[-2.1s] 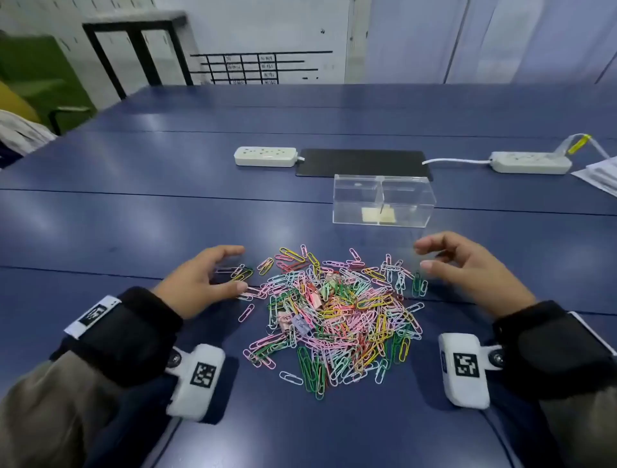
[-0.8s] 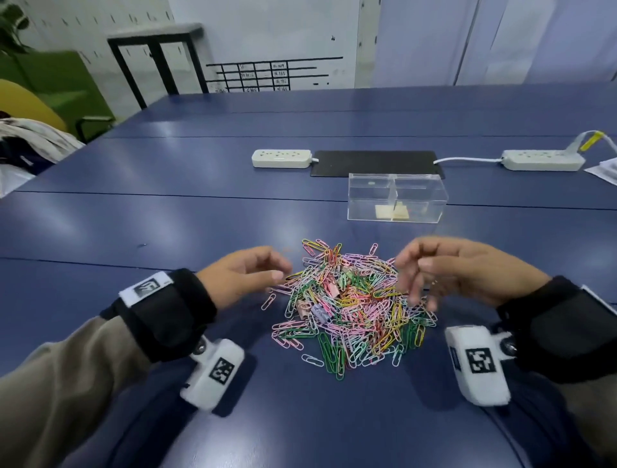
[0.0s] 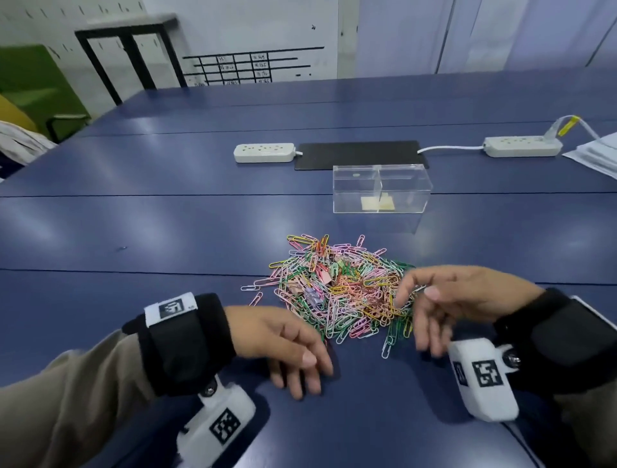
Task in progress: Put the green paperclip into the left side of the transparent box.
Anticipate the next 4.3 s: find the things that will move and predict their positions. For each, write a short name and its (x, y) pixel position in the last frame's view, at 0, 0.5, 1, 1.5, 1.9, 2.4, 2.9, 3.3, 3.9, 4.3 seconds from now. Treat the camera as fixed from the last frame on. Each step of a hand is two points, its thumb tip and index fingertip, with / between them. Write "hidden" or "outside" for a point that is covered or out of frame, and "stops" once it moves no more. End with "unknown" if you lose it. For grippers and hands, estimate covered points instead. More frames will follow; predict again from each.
green binder clip: (337, 269) (337, 269) (331, 265) (334, 241) (278, 239) (272, 243) (286, 244) (294, 248) (302, 232) (300, 234)
lavender binder clip: (314, 296) (314, 296) (314, 296) hidden hidden hidden (326, 245) (317, 243) (333, 235) (331, 235)
left hand: (318, 353)/(335, 362) (301, 255)/(311, 259) (316, 272)/(325, 265) (337, 247)/(340, 223) (282, 236)/(275, 233) (273, 239)/(273, 239) (282, 245)/(277, 241) (299, 244)/(286, 243) (330, 238)/(316, 232) (314, 248)/(302, 242)
right hand: (418, 293)/(395, 303) (369, 251)/(366, 240) (334, 259)/(331, 254) (340, 233)/(345, 234) (317, 269)/(318, 262) (301, 301)/(299, 299) (338, 246)/(338, 240) (330, 248)/(332, 247) (340, 235)/(343, 236) (342, 238)/(343, 235)

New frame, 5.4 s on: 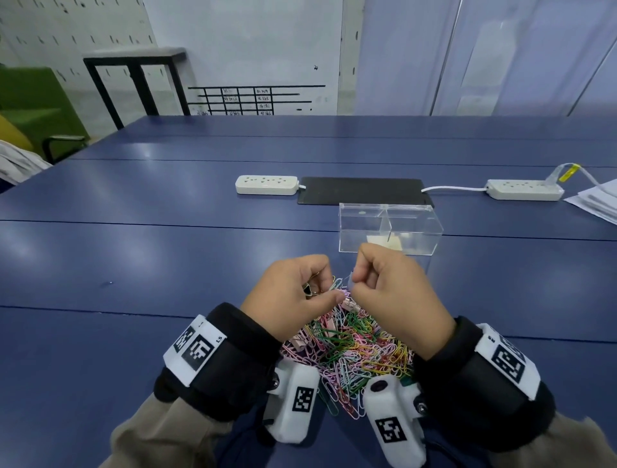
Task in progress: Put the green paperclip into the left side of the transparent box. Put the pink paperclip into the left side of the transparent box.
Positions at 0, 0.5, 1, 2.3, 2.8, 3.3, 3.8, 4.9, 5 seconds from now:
green binder clip: (308, 289) (298, 271) (287, 254) (369, 239) (364, 232) stops
lavender binder clip: (349, 283) (357, 263) (372, 210) (348, 234) stops
pink binder clip: (330, 327) (330, 327) (330, 327) (330, 327) (335, 324) (340, 309) (345, 294) (363, 231) (364, 232)
pink binder clip: (297, 340) (297, 340) (297, 340) (297, 340) (301, 330) (305, 320) (302, 306) (318, 278) (324, 276)
left hand: (343, 290)/(322, 294) (290, 258)/(306, 253) (291, 250)/(308, 226) (298, 300)/(295, 282) (304, 352)/(307, 337) (300, 313)/(309, 298) (292, 300)/(290, 282) (301, 274)/(303, 257) (307, 276)/(311, 260)
right hand: (357, 285)/(359, 284) (372, 267)/(361, 247) (393, 211)/(383, 204) (369, 234)/(368, 236) (339, 300)/(336, 309) (322, 328)/(332, 312) (345, 296)/(361, 294) (373, 225)/(378, 223) (355, 258)/(355, 248)

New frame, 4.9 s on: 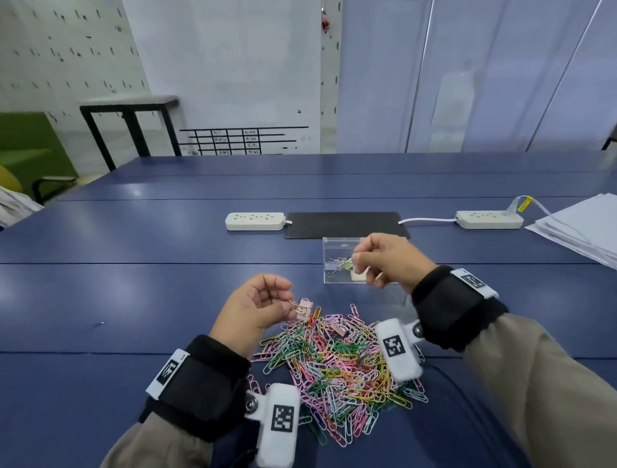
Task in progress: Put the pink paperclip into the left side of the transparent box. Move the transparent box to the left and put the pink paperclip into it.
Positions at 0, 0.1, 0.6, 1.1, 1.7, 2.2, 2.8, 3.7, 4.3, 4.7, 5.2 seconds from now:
pink binder clip: (304, 310) (309, 307) (336, 301) (344, 256) (341, 259) stops
pink binder clip: (338, 329) (338, 329) (338, 329) (338, 329) (338, 329) (341, 314) (344, 298) (350, 240) (350, 264) stops
pile of colorful paperclips: (333, 370) (333, 370) (333, 370) (333, 370) (333, 370) (333, 370) (333, 370) (333, 370) (333, 370) (335, 382) (366, 390)
left hand: (288, 307)/(289, 290) (293, 308)/(297, 293) (304, 310)/(304, 302) (289, 306)/(297, 304) (325, 317)/(329, 313) (331, 325)/(338, 329) (312, 317)/(318, 318) (291, 304)/(284, 315) (254, 372)/(249, 343) (319, 373)/(320, 332) (351, 390)/(364, 355)
right hand: (352, 258)/(357, 256) (336, 289)/(337, 280) (330, 302)/(335, 313) (349, 248)/(353, 231) (364, 324)/(354, 309) (355, 323)/(338, 313) (339, 300)/(335, 294) (352, 243)/(357, 242) (422, 358)/(424, 337) (357, 344)/(353, 329) (391, 326)/(385, 316)

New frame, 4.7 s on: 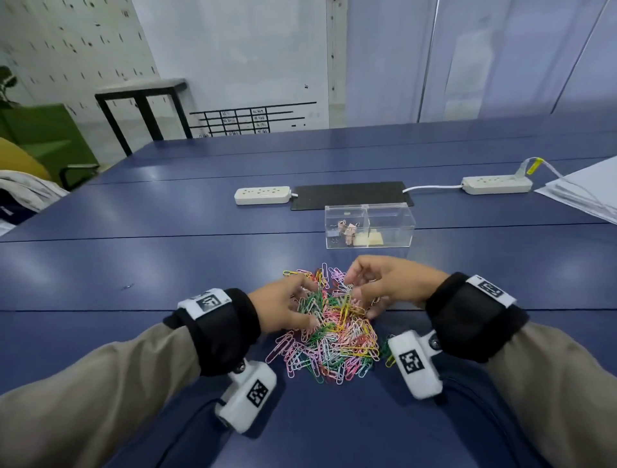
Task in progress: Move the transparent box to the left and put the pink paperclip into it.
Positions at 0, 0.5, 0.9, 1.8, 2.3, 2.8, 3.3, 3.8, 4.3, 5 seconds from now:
transparent plastic box: (369, 226) (369, 226) (369, 226) (364, 228) (387, 264) (389, 267) (378, 255) (360, 251) (366, 252) (376, 262)
pile of colorful paperclips: (331, 328) (345, 335) stops
bunch of colorful paperclips: hidden hidden (336, 282) (328, 224) (382, 224) (402, 283) (393, 272) (377, 263) hidden hidden
bunch of colorful paperclips: hidden hidden hidden hidden hidden hidden hidden hidden (352, 284) (372, 267)
left hand: (318, 323)/(320, 289) (348, 338)/(361, 309) (337, 287)/(346, 286) (335, 230)/(343, 225) (383, 229)/(394, 227) (401, 263)/(407, 258) (350, 276)/(353, 265) (340, 345)/(353, 300) (346, 290)/(355, 283) (371, 252)/(385, 249)
right hand: (352, 298)/(349, 285) (387, 283)/(381, 274) (391, 275)/(388, 268) (397, 236)/(398, 235) (419, 252)/(423, 257) (429, 251)/(433, 253) (426, 256)/(426, 249) (374, 309)/(382, 301) (401, 269)/(396, 251) (397, 270)/(401, 266)

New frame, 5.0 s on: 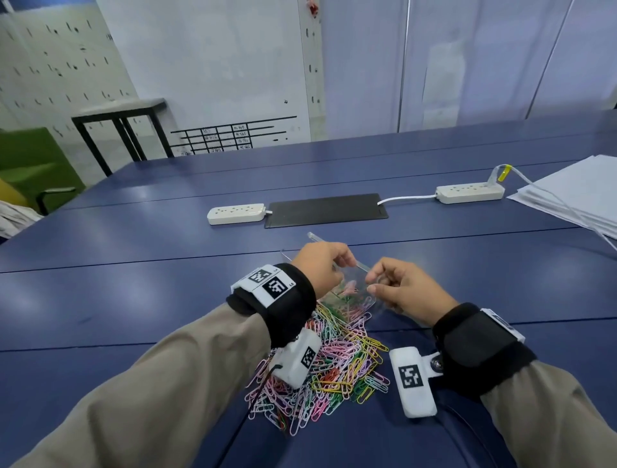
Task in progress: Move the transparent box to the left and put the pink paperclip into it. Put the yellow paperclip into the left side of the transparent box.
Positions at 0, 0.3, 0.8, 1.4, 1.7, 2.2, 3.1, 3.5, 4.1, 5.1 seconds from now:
transparent plastic box: (342, 282) (345, 278) (331, 273) (245, 257) (202, 282) (201, 310) (201, 298) stops
bunch of colorful paperclips: (339, 288) (356, 282) hidden hidden hidden hidden hidden hidden hidden hidden
bunch of colorful paperclips: hidden hidden hidden hidden hidden hidden hidden (312, 336) (303, 296) (252, 282)
left hand: (338, 272)/(352, 267) (315, 256)/(329, 257) (293, 276)/(290, 272) (219, 269)/(205, 271) (183, 294)/(163, 300) (229, 308)/(222, 308) (305, 321)/(296, 281) (308, 357)/(324, 321) (304, 298)/(311, 294) (256, 270)/(267, 267)
right hand: (366, 289)/(369, 284) (387, 279)/(381, 271) (375, 275)/(368, 266) (332, 279)/(333, 274) (308, 293)/(308, 292) (311, 282)/(302, 277) (334, 281)/(319, 276) (332, 289)/(318, 285) (335, 294)/(322, 289) (344, 322)/(338, 298)

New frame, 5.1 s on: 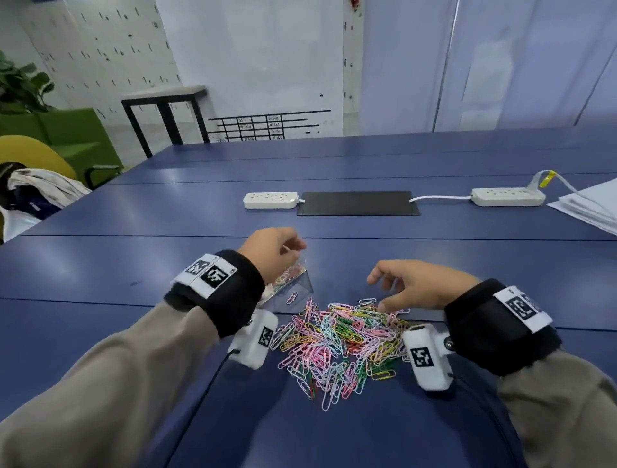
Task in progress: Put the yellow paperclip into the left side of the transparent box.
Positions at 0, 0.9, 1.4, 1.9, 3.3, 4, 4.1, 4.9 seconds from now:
bunch of colorful paperclips: hidden (352, 323) (357, 311) (289, 232) hidden hidden hidden hidden
left hand: (295, 250)/(304, 248) (348, 335)/(358, 309) (344, 308)/(356, 297) (293, 237)/(295, 233) (313, 297)/(305, 273) (375, 363)/(400, 314) (372, 348)/(395, 318) (361, 325)/(366, 308)
right hand: (374, 306)/(368, 284) (512, 252)/(508, 251) (511, 239)/(513, 244) (509, 255)/(504, 249) (491, 254)/(488, 251) (489, 255)/(485, 252) (488, 255)/(484, 252) (479, 257)/(476, 252)

